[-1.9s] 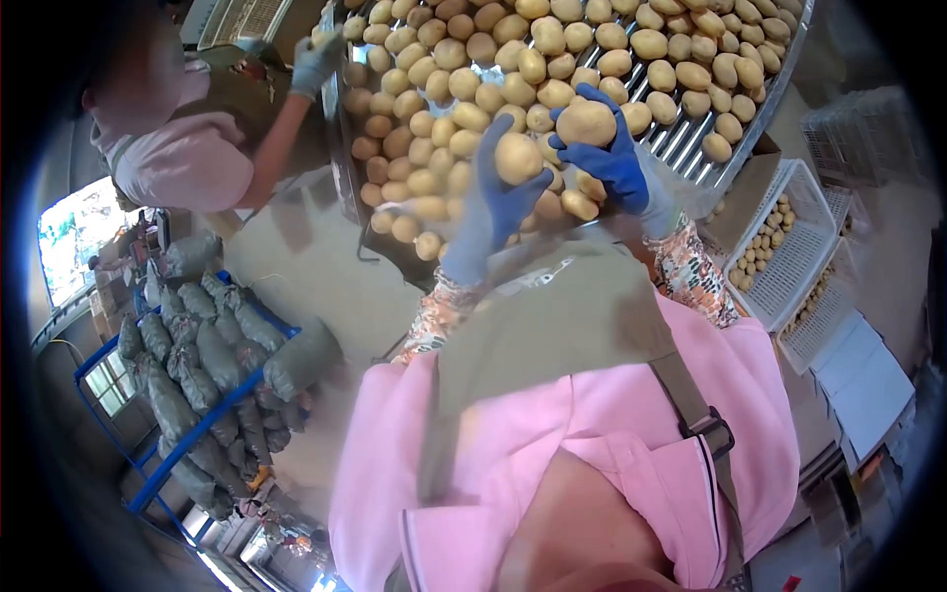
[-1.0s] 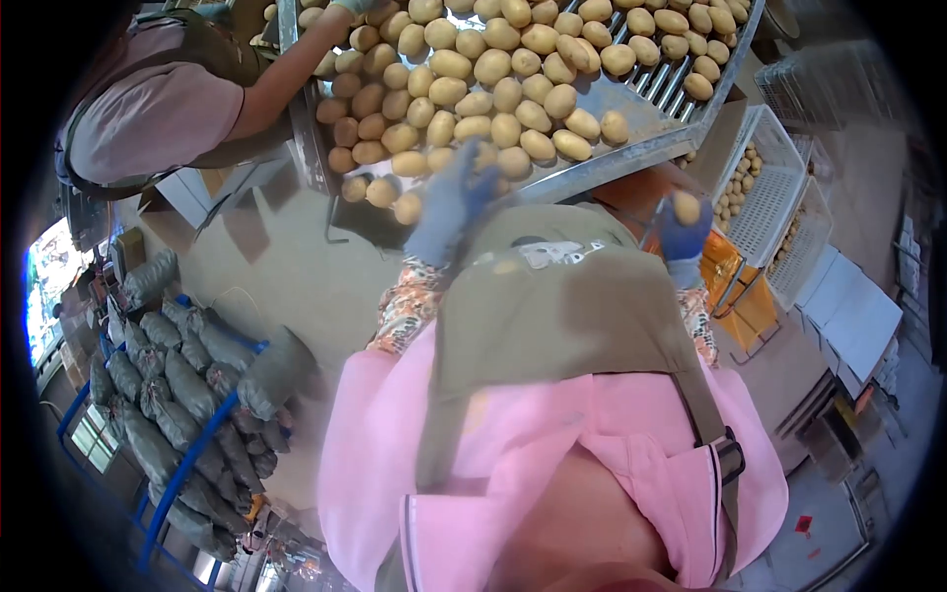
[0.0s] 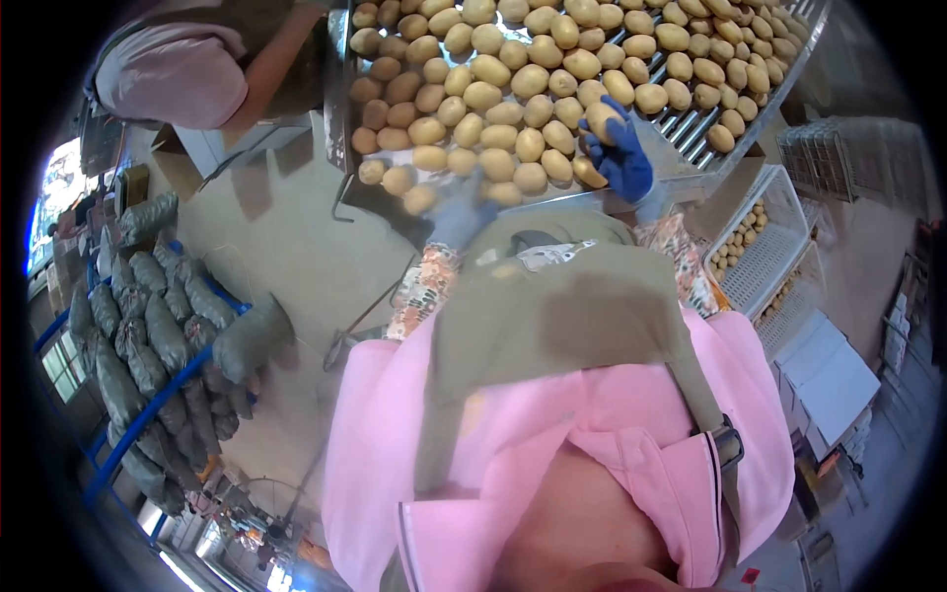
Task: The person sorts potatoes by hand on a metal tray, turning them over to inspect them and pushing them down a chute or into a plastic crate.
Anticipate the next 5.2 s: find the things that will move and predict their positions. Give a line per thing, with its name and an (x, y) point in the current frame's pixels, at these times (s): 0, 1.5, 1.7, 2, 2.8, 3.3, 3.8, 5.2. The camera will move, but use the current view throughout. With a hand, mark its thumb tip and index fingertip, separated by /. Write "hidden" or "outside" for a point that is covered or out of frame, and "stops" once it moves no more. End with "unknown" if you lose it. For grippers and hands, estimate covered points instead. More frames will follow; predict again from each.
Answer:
left hand: (498, 207)/(477, 165) (470, 192)/(439, 163) (441, 218)/(416, 194) (408, 202)/(393, 199) (402, 231)/(403, 240) (342, 171)/(342, 139) (412, 260)/(458, 169) (546, 378)/(621, 285)
right hand: (611, 123)/(604, 101) (497, 206)/(476, 196) (527, 162)/(511, 143) (478, 196)/(462, 184) (539, 103)/(552, 102) (517, 153)/(527, 131) (521, 166)/(521, 155) (537, 177)/(539, 158)

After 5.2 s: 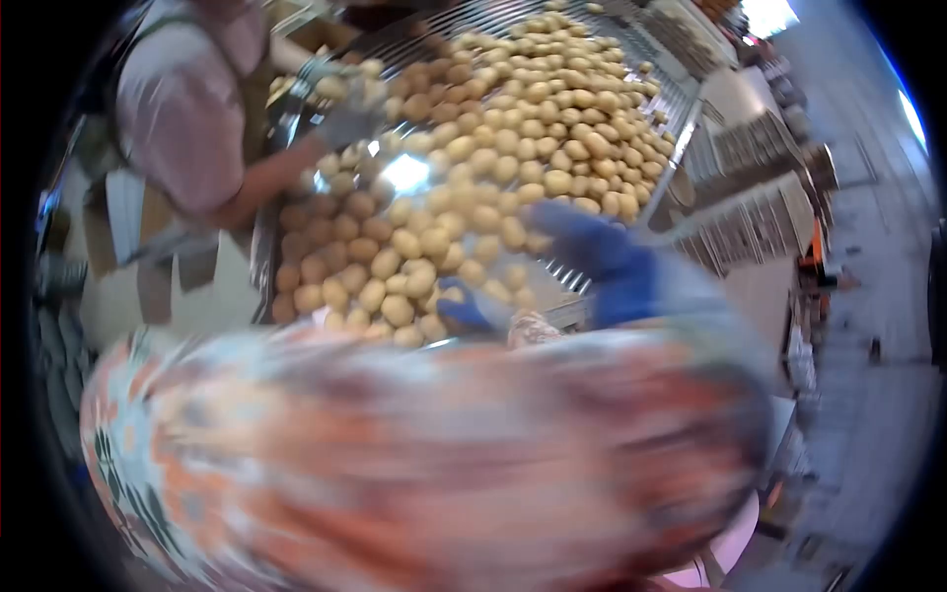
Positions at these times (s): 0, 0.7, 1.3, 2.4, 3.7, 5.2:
left hand: (516, 443)/(557, 366) (504, 397)/(511, 317) (484, 423)/(493, 350) (377, 442)/(391, 357) (395, 346)/(382, 316) (302, 232)/(289, 235)
right hand: (443, 317)/(443, 300) (440, 307)/(437, 286) (475, 449)/(458, 430) (436, 306)/(434, 288) (508, 268)/(502, 255) (457, 299)/(469, 259)

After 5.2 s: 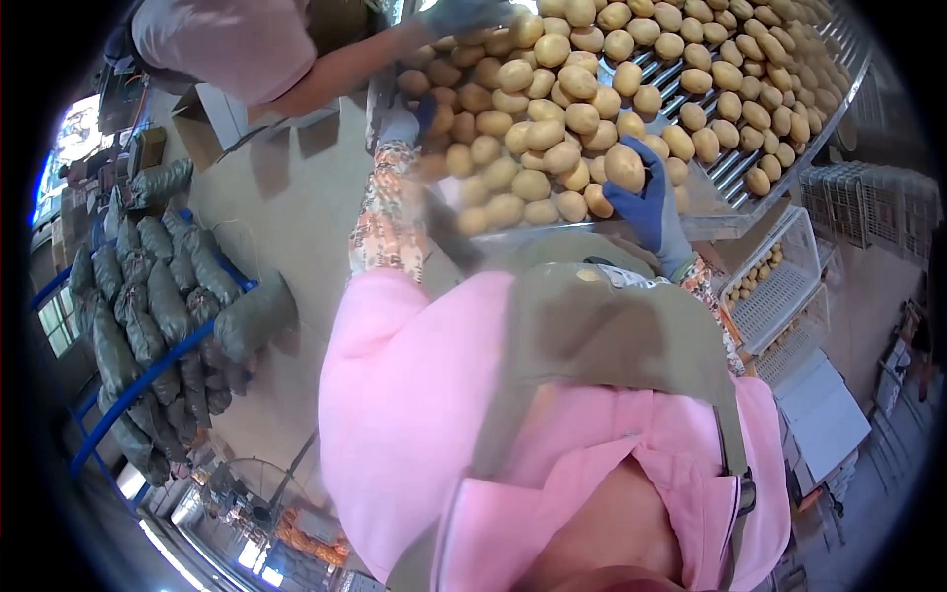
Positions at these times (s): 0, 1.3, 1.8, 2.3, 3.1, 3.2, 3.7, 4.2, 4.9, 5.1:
tan potato: (624, 169) (628, 175) (683, 231) hidden hidden hidden hidden hidden hidden hidden
round yellow potato: hidden (562, 145) (685, 194) hidden hidden hidden hidden hidden hidden hidden
oval yellow potato: hidden hidden hidden hidden (453, 208) (453, 208) (453, 208) (453, 208) (457, 200) (446, 227)
left hand: (425, 94)/(411, 98) (573, 152)/(578, 137) (611, 214)/(619, 187) (482, 187)/(452, 174) (453, 238)/(448, 233) (461, 246)/(448, 239) (486, 281)/(473, 270) (477, 288)/(471, 275) (479, 273)/(467, 259) (450, 254)/(443, 241)
right hand: (605, 188)/(625, 144) (612, 191)/(625, 149) (704, 218)/(675, 185) (708, 251)/(710, 236) (524, 245)/(508, 224) (524, 244)/(510, 221) (535, 240)/(525, 216) (534, 241)/(525, 214) (459, 182)/(454, 173) (464, 194)/(463, 183)

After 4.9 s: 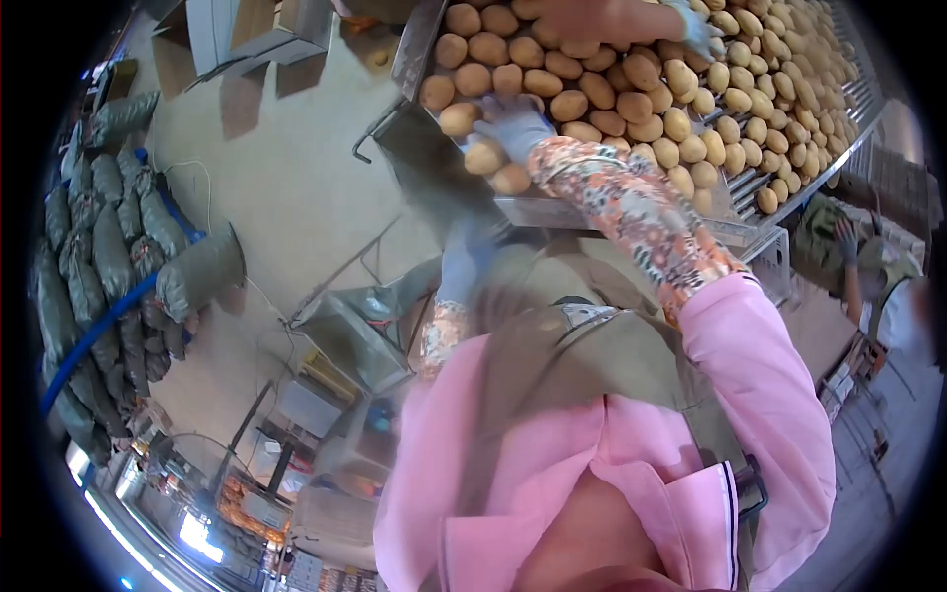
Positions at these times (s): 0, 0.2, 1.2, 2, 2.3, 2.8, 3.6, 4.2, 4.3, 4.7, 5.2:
oval yellow potato: (484, 155) (466, 183) hidden hidden hidden hidden hidden hidden hidden hidden hidden
large scarred potato: hidden hidden hidden (598, 152) (602, 155) (527, 143) hidden hidden hidden hidden hidden
left hand: (489, 240)/(474, 223) (469, 214)/(460, 198) (454, 86)/(459, 71) (581, 139)/(581, 146) (598, 159)/(592, 137) (522, 164)/(497, 145) (490, 132)/(470, 109) (466, 194)/(465, 192) (454, 183)/(446, 180) (427, 199)/(429, 201) (413, 204)/(426, 202)
right hand: (490, 136)/(484, 125) (494, 150)/(492, 138) (673, 195)/(691, 175) (607, 184)/(606, 135) (607, 185)/(610, 138) (611, 176)/(606, 153) (535, 194)/(515, 179) (571, 194)/(554, 180) (595, 162)/(580, 143) (530, 225)/(509, 211) (518, 206)/(496, 200)

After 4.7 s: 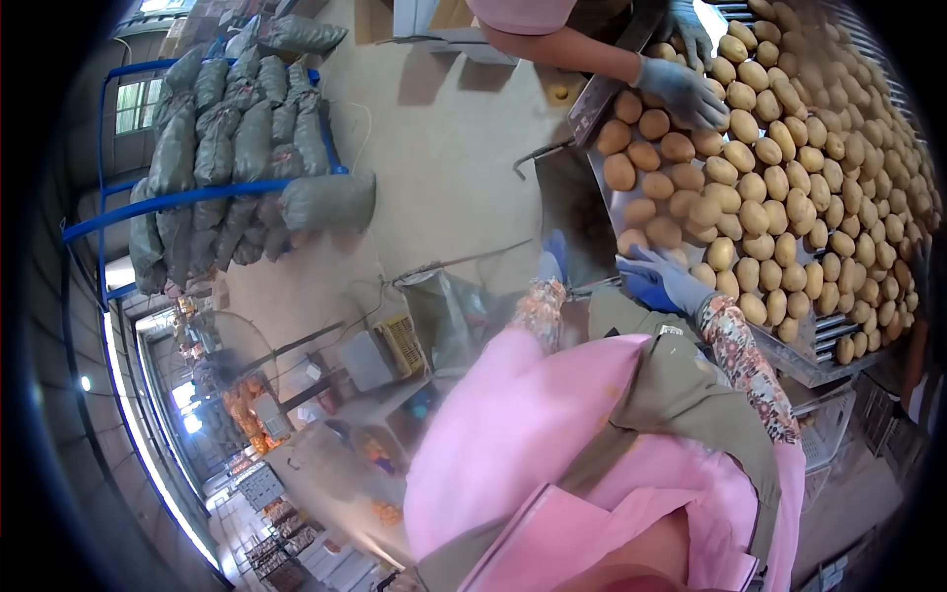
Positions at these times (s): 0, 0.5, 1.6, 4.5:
left hand: (559, 233)/(561, 236) (546, 233)/(557, 236) (595, 206)/(582, 193) (684, 219)/(674, 179)
right hand: (635, 289)/(623, 271) (632, 269)/(616, 256) (695, 269)/(675, 268) (712, 256)/(705, 235)

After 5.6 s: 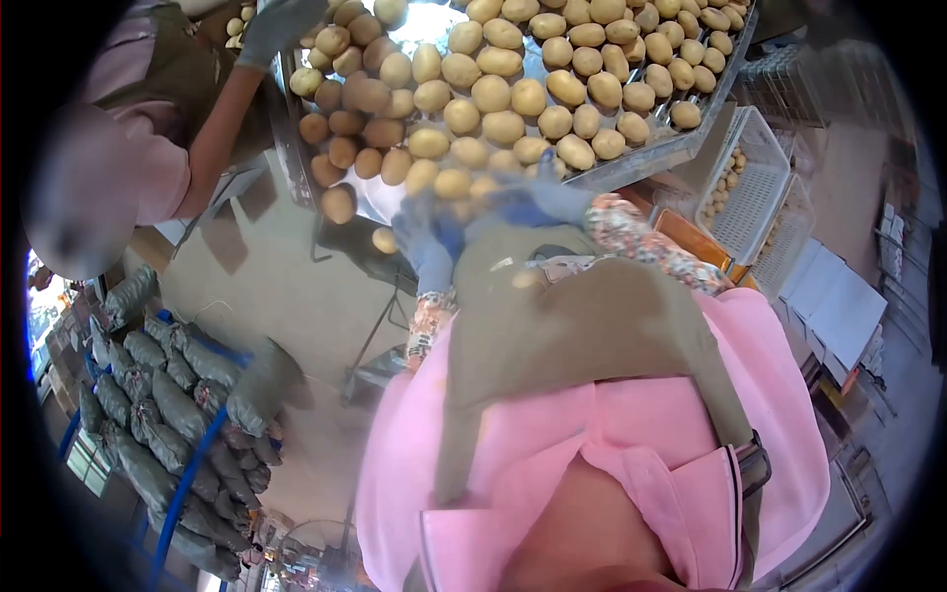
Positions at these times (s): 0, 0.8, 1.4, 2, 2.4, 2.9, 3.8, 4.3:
left hand: (452, 211)/(421, 191) (532, 129)/(477, 95) (429, 186)/(382, 191) (462, 162)/(433, 146) (390, 181)/(425, 174) (413, 199)/(418, 194) (406, 231)/(374, 220) (385, 215)/(345, 209)
right hand: (500, 189)/(484, 184) (623, 32)/(633, 13) (501, 108)/(492, 109) (530, 107)/(517, 77) (509, 147)/(496, 120) (497, 170)/(482, 141) (466, 245)/(454, 236) (478, 227)/(467, 225)

